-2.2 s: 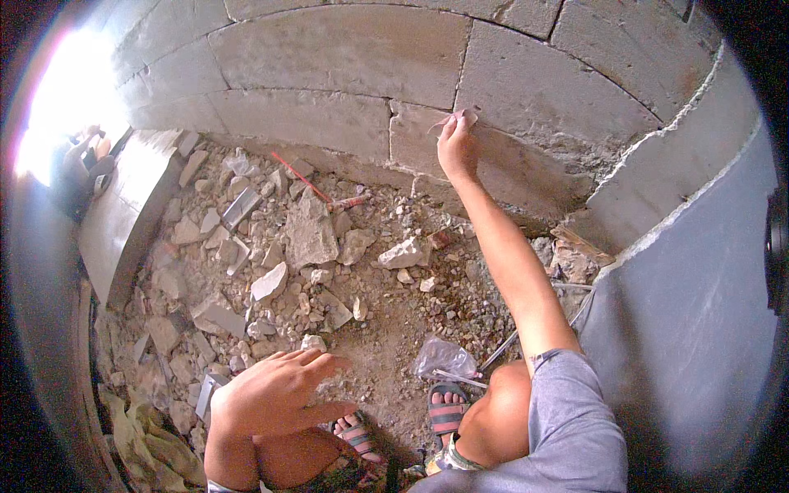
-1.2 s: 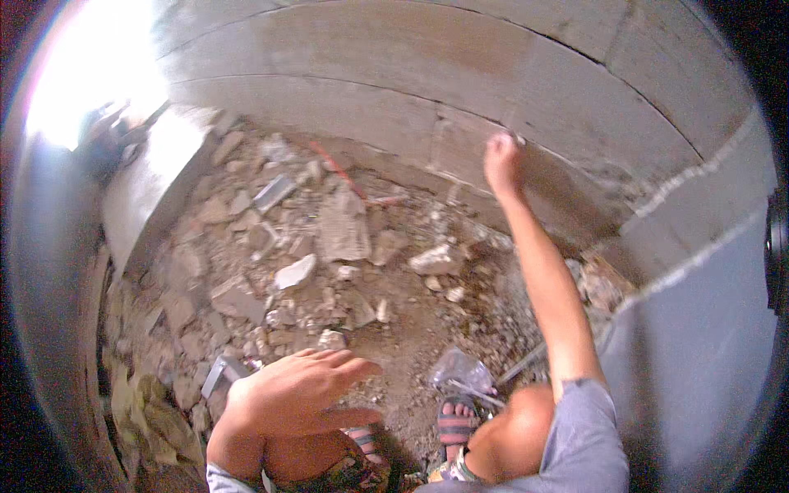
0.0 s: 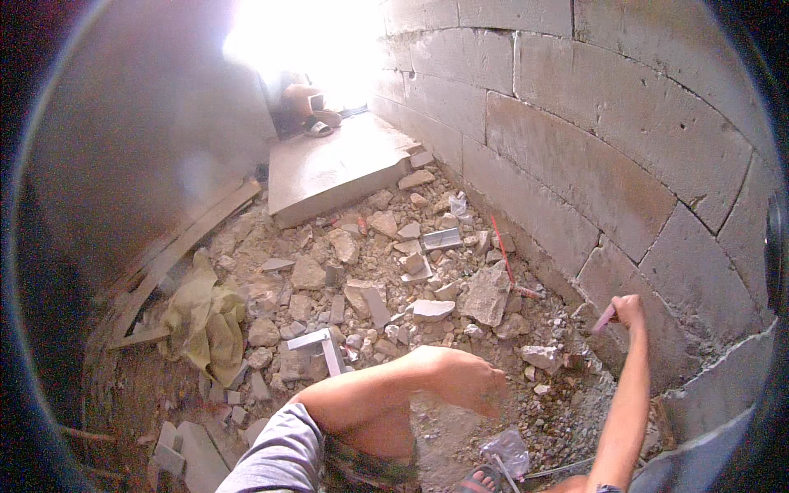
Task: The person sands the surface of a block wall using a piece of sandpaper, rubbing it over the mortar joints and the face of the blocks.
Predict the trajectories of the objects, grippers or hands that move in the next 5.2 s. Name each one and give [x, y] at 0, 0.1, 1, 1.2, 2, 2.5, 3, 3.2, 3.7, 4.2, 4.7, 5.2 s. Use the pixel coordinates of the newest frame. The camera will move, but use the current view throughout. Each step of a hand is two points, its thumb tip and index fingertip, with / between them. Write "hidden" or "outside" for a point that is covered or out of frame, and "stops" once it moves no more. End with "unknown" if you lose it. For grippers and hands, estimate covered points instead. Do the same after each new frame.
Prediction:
piece of reddish sandpaper: [605, 317] [598, 327] [541, 293] [575, 300] [607, 293] [626, 285] [633, 276] [632, 279] [629, 280] [635, 277] [625, 279] [606, 301]
left hand: [494, 419]/[504, 391] [478, 409]/[491, 392] [540, 483]/[552, 453] [504, 454]/[515, 425] [537, 452]/[543, 427] [540, 448]/[547, 427] [547, 449]/[549, 426] [579, 453]/[580, 438] [567, 450]/[572, 436] [560, 448]/[567, 430] [547, 451]/[554, 433] [544, 439]/[552, 415]
right hand: [623, 307]/[626, 310] [603, 309]/[608, 314] [540, 302]/[549, 292] [566, 304]/[568, 301] [616, 292]/[611, 295] [635, 285]/[629, 283] [643, 280]/[638, 277] [640, 281]/[635, 280] [629, 289]/[627, 291] [641, 278]/[637, 283] [634, 279]/[630, 281] [609, 306]/[611, 300]

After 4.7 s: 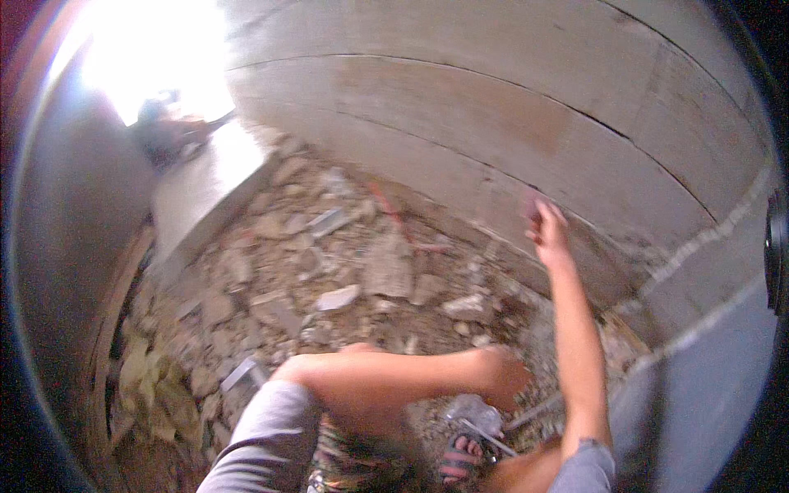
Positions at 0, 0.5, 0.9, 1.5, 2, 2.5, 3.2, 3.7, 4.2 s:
piece of reddish sandpaper: [535, 207] [520, 238] [575, 178] [650, 218] [624, 225] [634, 208] [615, 278] [572, 260] [574, 256]
left hand: [508, 412]/[509, 389] [497, 404]/[499, 373] [507, 404]/[506, 371] [504, 398]/[498, 373] [507, 401]/[505, 372] [508, 396]/[504, 368] [591, 319]/[590, 277] [590, 275]/[593, 258] [563, 259]/[560, 247]
right hand: [546, 205]/[542, 208] [524, 242]/[525, 234] [582, 192]/[584, 175] [663, 212]/[668, 204] [613, 228]/[629, 214] [634, 223]/[642, 195] [645, 291]/[642, 252] [583, 276]/[580, 235] [586, 276]/[585, 248]

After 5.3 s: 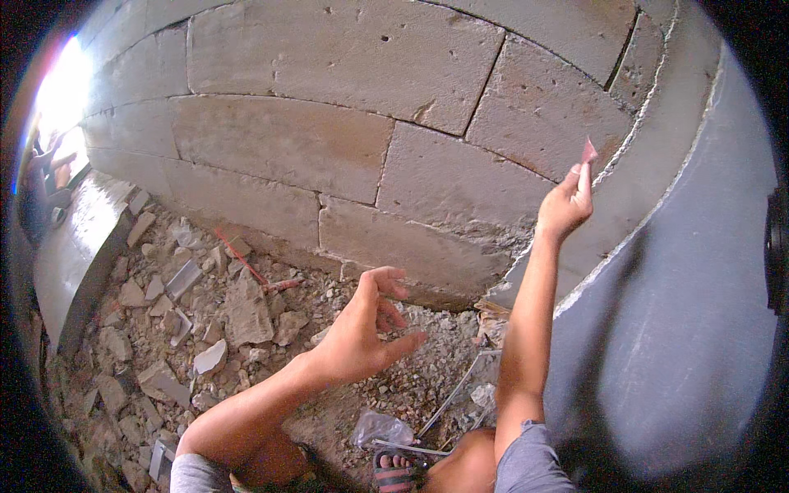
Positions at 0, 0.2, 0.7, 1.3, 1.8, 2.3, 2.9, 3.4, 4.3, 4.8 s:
piece of reddish sandpaper: [588, 153] [531, 147] [518, 169] [618, 205] [550, 166] [626, 213] [625, 210] [629, 225] [586, 208] [494, 177]
left hand: [422, 338]/[397, 273] [421, 342]/[402, 281] [413, 350]/[405, 299] [384, 390]/[376, 355] [380, 390]/[375, 355] [380, 389]/[370, 356] [384, 391]/[373, 358] [384, 390]/[375, 357] [378, 389]/[364, 356] [377, 388]/[367, 355]
right hand: [575, 166]/[582, 156] [525, 164]/[530, 142] [510, 190]/[512, 171] [604, 211]/[615, 202] [539, 187]/[545, 172] [614, 224]/[627, 212] [615, 225]/[622, 213] [619, 233]/[628, 223] [571, 224]/[577, 215] [492, 198]/[497, 181]

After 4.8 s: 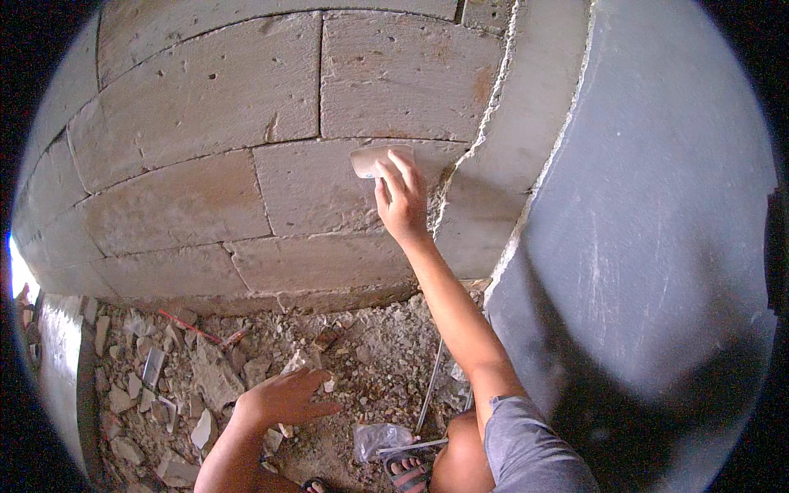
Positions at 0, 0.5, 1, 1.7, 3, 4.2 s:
piece of reddish sandpaper: [375, 161] [455, 119] [425, 120] [350, 155] [352, 202] [297, 248]
right hand: [381, 182]/[379, 164] [451, 146]/[456, 132] [427, 148]/[431, 130] [356, 182]/[352, 159] [359, 222]/[357, 216] [313, 254]/[300, 237]

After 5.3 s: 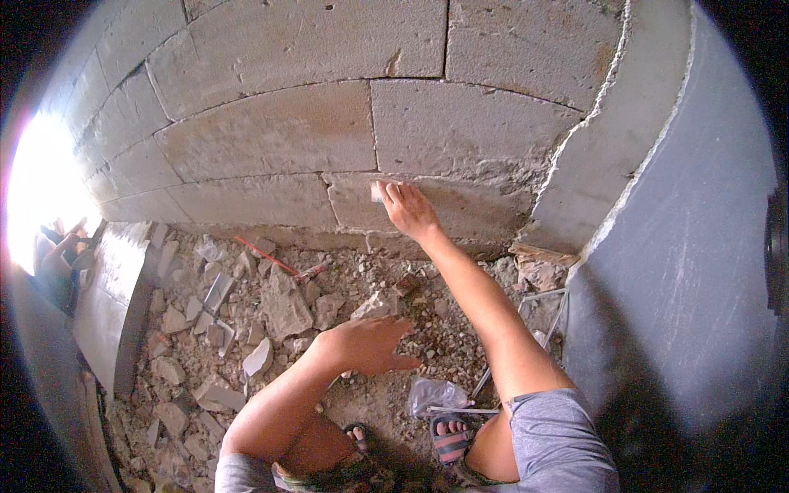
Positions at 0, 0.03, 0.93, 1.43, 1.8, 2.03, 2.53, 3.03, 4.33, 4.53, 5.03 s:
piece of reddish sandpaper: [380, 191] [381, 194] [376, 195] [374, 189] [381, 195] [383, 194] [383, 193] [382, 187] [359, 197] [358, 201] [355, 211]
left hand: [417, 367]/[404, 330] [418, 366]/[406, 329] [417, 367]/[407, 328] [419, 367]/[407, 330] [418, 365]/[406, 330] [421, 364]/[407, 328] [422, 363]/[408, 332] [422, 364]/[408, 330] [426, 375]/[412, 342] stops
right hand: [390, 203]/[382, 182] [390, 204]/[383, 183] [389, 205]/[380, 185] [388, 202]/[379, 182] [393, 207]/[383, 186] [392, 205]/[383, 185] [393, 205]/[384, 184] [391, 202]/[383, 182] [371, 211]/[361, 193] [372, 213]/[361, 194] [365, 217]/[354, 200]

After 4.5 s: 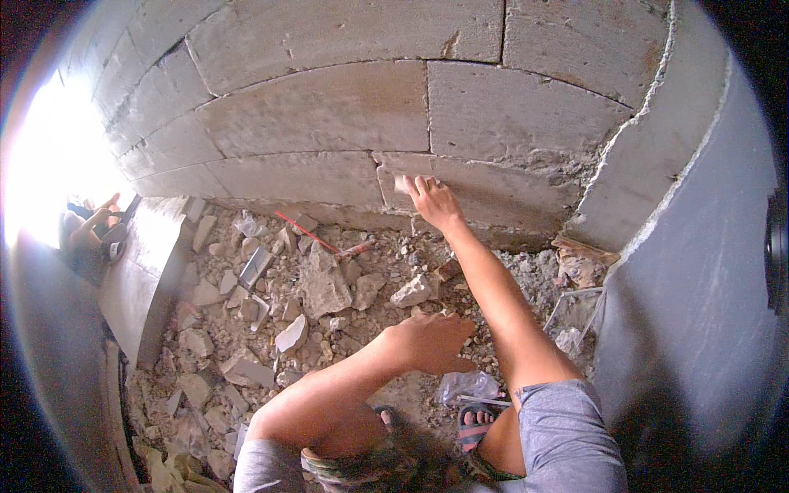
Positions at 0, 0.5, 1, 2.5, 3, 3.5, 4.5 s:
piece of reddish sandpaper: [406, 184] [401, 194] [387, 176] [387, 185] [381, 185] [387, 189] [390, 186]
right hand: [419, 196]/[408, 177] [411, 200]/[401, 182] [395, 190]/[386, 172] stops

